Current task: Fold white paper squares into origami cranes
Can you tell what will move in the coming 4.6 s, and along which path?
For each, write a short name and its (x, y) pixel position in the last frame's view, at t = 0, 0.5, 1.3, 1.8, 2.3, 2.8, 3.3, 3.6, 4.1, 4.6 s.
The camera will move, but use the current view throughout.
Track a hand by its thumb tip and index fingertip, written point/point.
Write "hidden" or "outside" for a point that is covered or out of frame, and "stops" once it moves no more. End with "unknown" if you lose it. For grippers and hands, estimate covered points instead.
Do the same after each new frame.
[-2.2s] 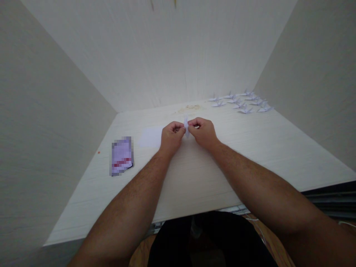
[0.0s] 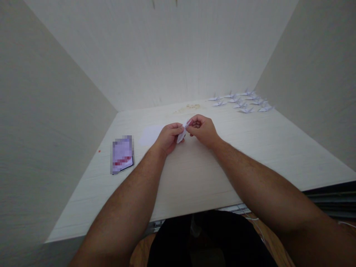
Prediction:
partly folded white paper crane: (183, 132) (183, 133) (185, 132) (186, 127) stops
left hand: (186, 129)/(184, 131) (188, 130)/(185, 133) (189, 128)/(185, 131) (188, 127)/(185, 130) (190, 127)/(185, 125) stops

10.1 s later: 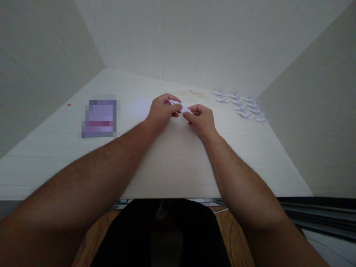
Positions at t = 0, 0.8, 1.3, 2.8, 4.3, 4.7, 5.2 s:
left hand: (183, 109)/(179, 104) (187, 113)/(183, 109) (187, 115)/(184, 109) (183, 113)/(183, 108) (185, 108)/(183, 107) (185, 108)/(183, 109) (185, 109)/(184, 110)
right hand: (183, 113)/(186, 112) (186, 111)/(189, 112) (189, 108)/(191, 112) (188, 109)/(194, 106) (183, 109)/(187, 112) stops

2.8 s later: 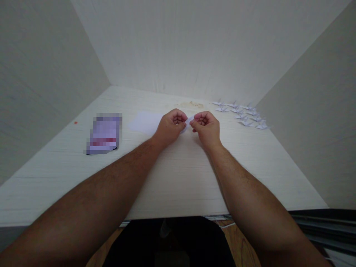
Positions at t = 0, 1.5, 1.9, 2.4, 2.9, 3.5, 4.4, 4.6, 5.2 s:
right hand: (190, 121)/(196, 118) (186, 121)/(190, 124) (186, 122)/(189, 124) (186, 123)/(189, 124) (185, 123)/(189, 125) (185, 124)/(188, 126) (187, 124)/(192, 124) stops

